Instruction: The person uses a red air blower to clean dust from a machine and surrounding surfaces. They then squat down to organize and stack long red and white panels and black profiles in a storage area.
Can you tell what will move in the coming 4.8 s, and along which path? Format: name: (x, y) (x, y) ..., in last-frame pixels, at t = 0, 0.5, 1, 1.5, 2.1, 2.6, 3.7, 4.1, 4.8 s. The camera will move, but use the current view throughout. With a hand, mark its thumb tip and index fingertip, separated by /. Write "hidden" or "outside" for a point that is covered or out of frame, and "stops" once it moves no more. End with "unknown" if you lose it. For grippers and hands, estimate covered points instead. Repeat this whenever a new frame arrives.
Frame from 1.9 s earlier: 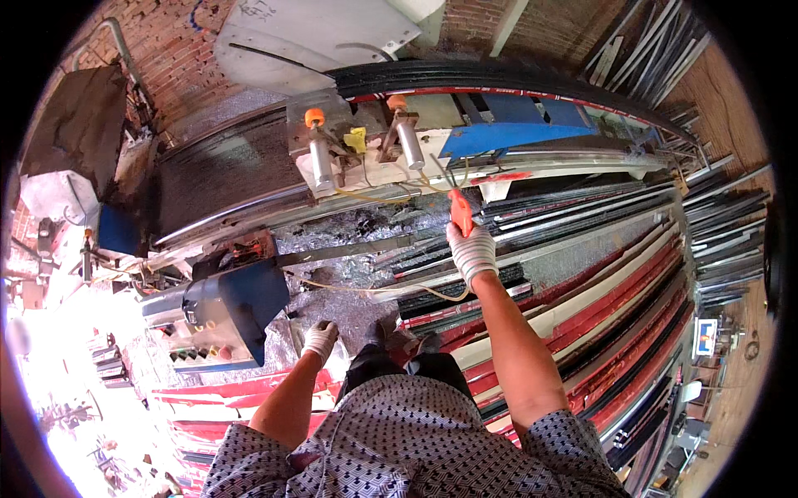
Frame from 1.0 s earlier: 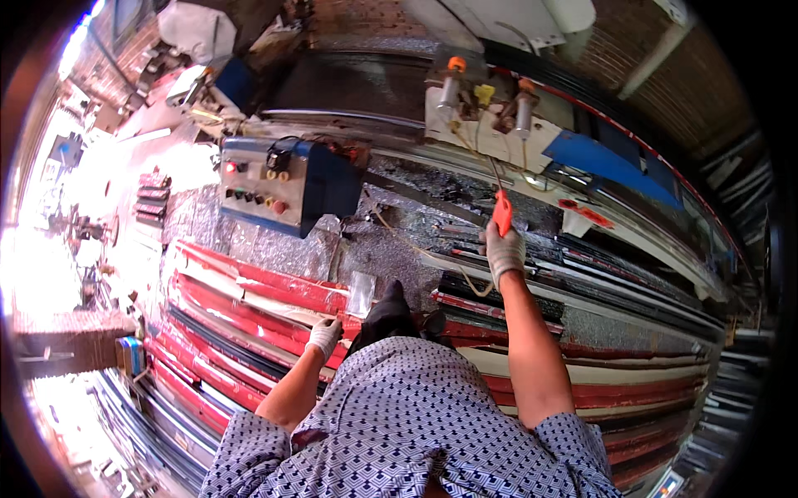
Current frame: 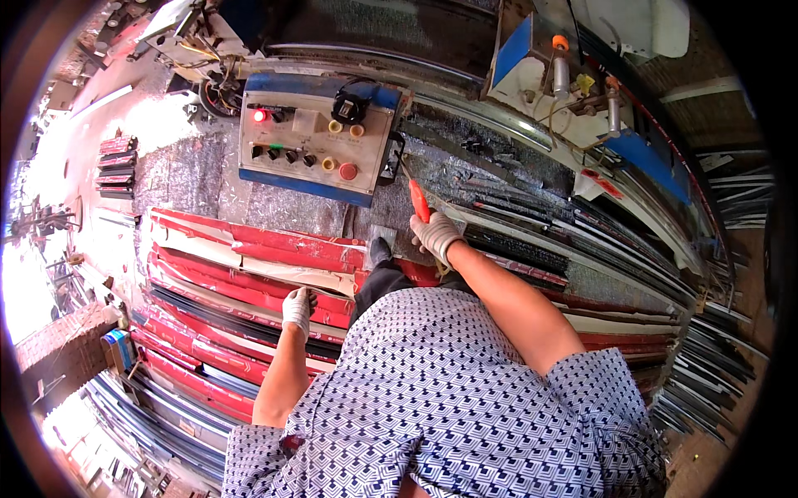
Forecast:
red air blower gun: (419, 200) (406, 183) (428, 190) (370, 171) (414, 169) (403, 162) (392, 170) (394, 172) (392, 178)
left hand: (307, 285)/(309, 288) (309, 304)/(312, 305) (323, 318)/(327, 318) (317, 317)/(322, 318) (308, 311)/(312, 312) (303, 315)/(308, 315) (302, 315)/(307, 317) (302, 312)/(306, 313) (305, 310)/(309, 311)
right hand: (412, 217)/(417, 227) (397, 196)/(398, 210) (411, 201)/(415, 205) (362, 185)/(360, 177) (408, 181)/(410, 177) (395, 175)/(402, 171) (385, 181)/(396, 180) (384, 176)/(393, 190) (377, 183)/(388, 181)

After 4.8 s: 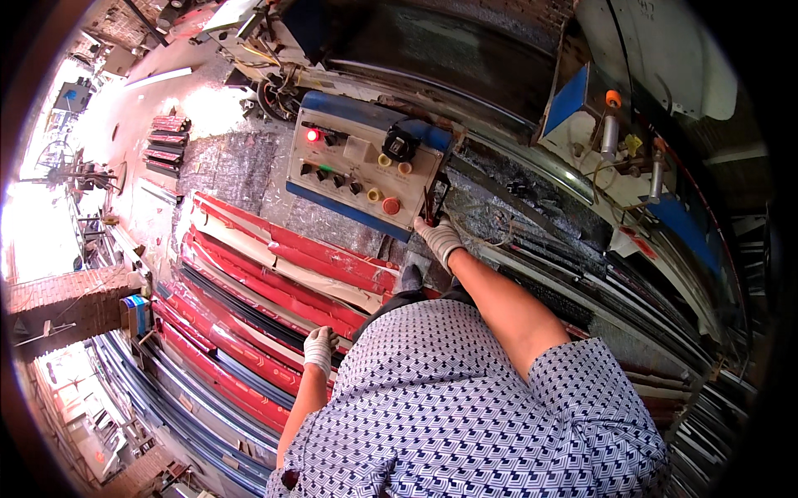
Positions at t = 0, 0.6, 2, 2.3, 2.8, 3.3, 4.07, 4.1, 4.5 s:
left hand: (325, 326)/(330, 327) (334, 321)/(338, 322) (371, 336)/(377, 337) (378, 352)/(382, 353) (334, 327)/(338, 327) (307, 365)/(313, 364) (278, 350)/(285, 349) (269, 342)/(275, 340) (270, 338)/(277, 336)
right hand: (415, 219)/(426, 218) (416, 231)/(428, 221) (493, 248)/(496, 260) (513, 261)/(513, 271) (466, 281)/(472, 285) (359, 263)/(363, 267) (305, 220)/(312, 222) (300, 212)/(307, 213) (247, 204)/(253, 204)

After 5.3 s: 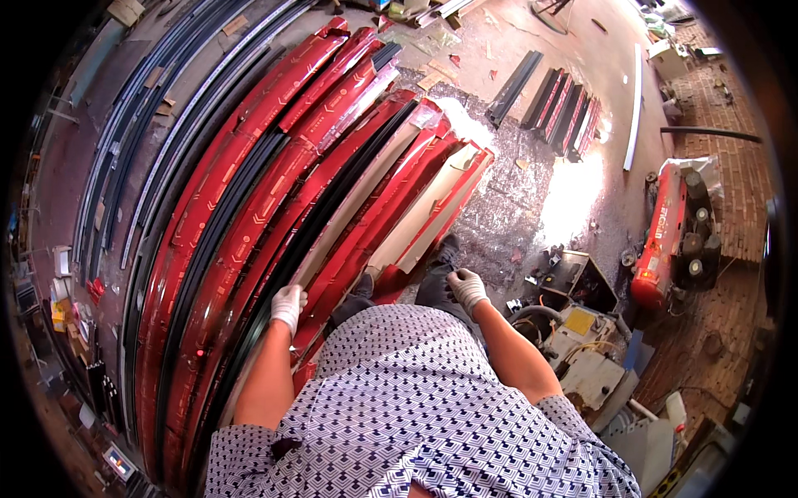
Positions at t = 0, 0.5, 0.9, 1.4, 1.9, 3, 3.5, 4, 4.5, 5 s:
bundle of long black profiles: (297, 243) (297, 243) (297, 243) (297, 243) (297, 243) (297, 243) (351, 183) (344, 191) (340, 192) (337, 186)
left hand: (299, 285)/(301, 290) (376, 279)/(372, 284) (374, 274)/(381, 281) (374, 178)/(380, 182) (398, 221)/(406, 224) (379, 164)/(385, 165) (376, 168)/(377, 172) (366, 173)/(372, 178) (360, 165)/(364, 167) (342, 183)/(337, 172)
right hand: (450, 274)/(448, 280) (522, 222)/(520, 226) (510, 180)/(508, 185) (483, 123)/(485, 129) (415, 111)/(419, 114) (373, 118)/(367, 111) (397, 119)/(387, 119) (396, 117)/(383, 117) (396, 113)/(384, 113) (405, 99)/(397, 94)

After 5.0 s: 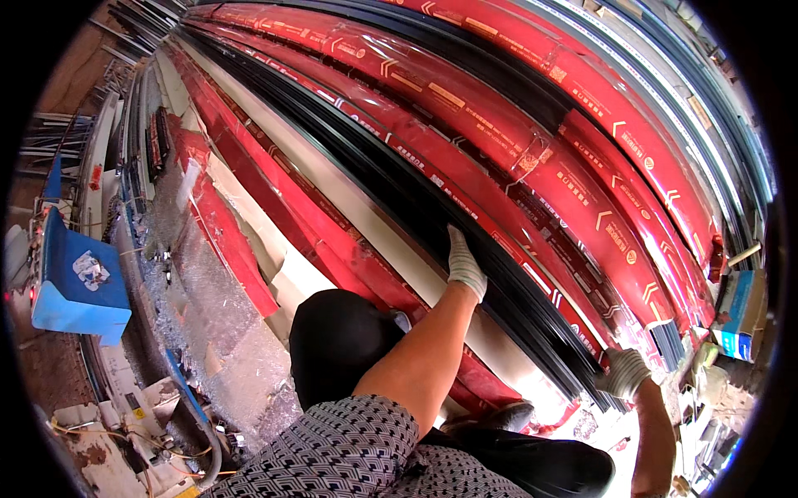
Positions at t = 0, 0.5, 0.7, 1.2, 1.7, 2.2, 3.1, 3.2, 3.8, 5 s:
bundle of long black profiles: (443, 214) (456, 133) (443, 122) (477, 86) (530, 73) (550, 108) (509, 89) (520, 93) (498, 84) (569, 148)
left hand: (447, 225)/(475, 220) (481, 171)/(524, 158) (480, 161)/(528, 145) (503, 126)/(553, 113) (545, 96)/(571, 110) (546, 124)/(547, 142) (548, 143)/(539, 151) (550, 133)/(540, 155) (461, 132)/(462, 147) (391, 215)/(388, 221)
right hand: (600, 380)/(611, 363) (664, 383)/(675, 359) (671, 397)/(699, 360) (695, 364)/(732, 340) (695, 290)/(720, 245) (662, 270)/(680, 231) (649, 259)/(665, 233) (649, 259)/(667, 233) (646, 257)/(668, 233) (519, 345)/(540, 328)

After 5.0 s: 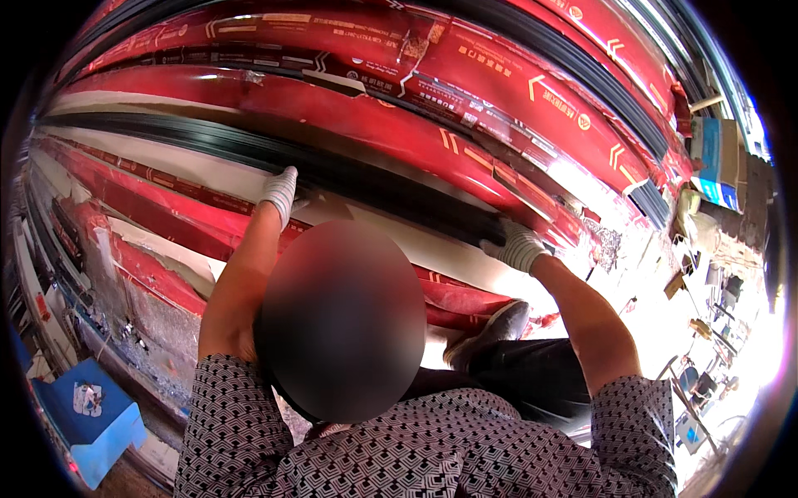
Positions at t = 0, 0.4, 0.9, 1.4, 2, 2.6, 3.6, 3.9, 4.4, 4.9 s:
bundle of long black profiles: (330, 172) (329, 174) (343, 215) (389, 209) outside outside outside outside outside outside
left hand: (292, 167)/(293, 173) (290, 166)/(292, 171) (270, 197)/(275, 198) (211, 163)/(227, 150) outside outside outside outside outside (334, 30)/(307, 31)
right hand: (489, 250)/(505, 221) (498, 260)/(506, 230) (500, 300)/(506, 254) (564, 324)/(569, 253) (675, 146)/(664, 83) (626, 100)/(618, 50) (554, 88)/(580, 27) (544, 83)/(551, 23) (553, 80)/(554, 23) (550, 93)/(556, 26)

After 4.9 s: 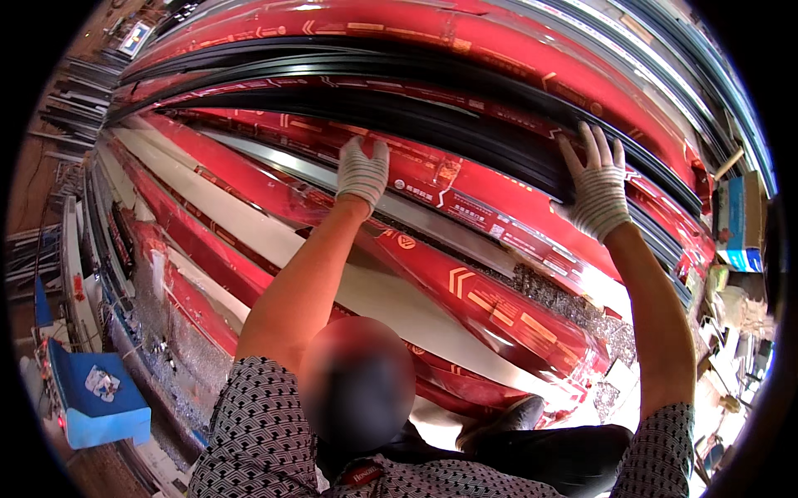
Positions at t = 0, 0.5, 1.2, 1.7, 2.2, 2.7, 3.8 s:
bundle of long black profiles: (430, 127) (428, 131) (423, 60) (396, 77) stops
bundle of long black profiles: (430, 81) (428, 92) (412, 36) (454, 41) (400, 49) (383, 52) (446, 44)
left hand: (380, 141)/(359, 137) (391, 122)/(402, 140) (448, 62)/(450, 87) (412, 117)/(414, 128) (343, 280)/(350, 296) (323, 407)/(328, 414) (310, 428)/(318, 434)
right hand: (563, 203)/(566, 135) (560, 203)/(563, 150) (588, 130)/(575, 70) (583, 125)/(575, 67) (581, 141)/(575, 74) (578, 143)/(574, 77) (573, 97)/(568, 51)

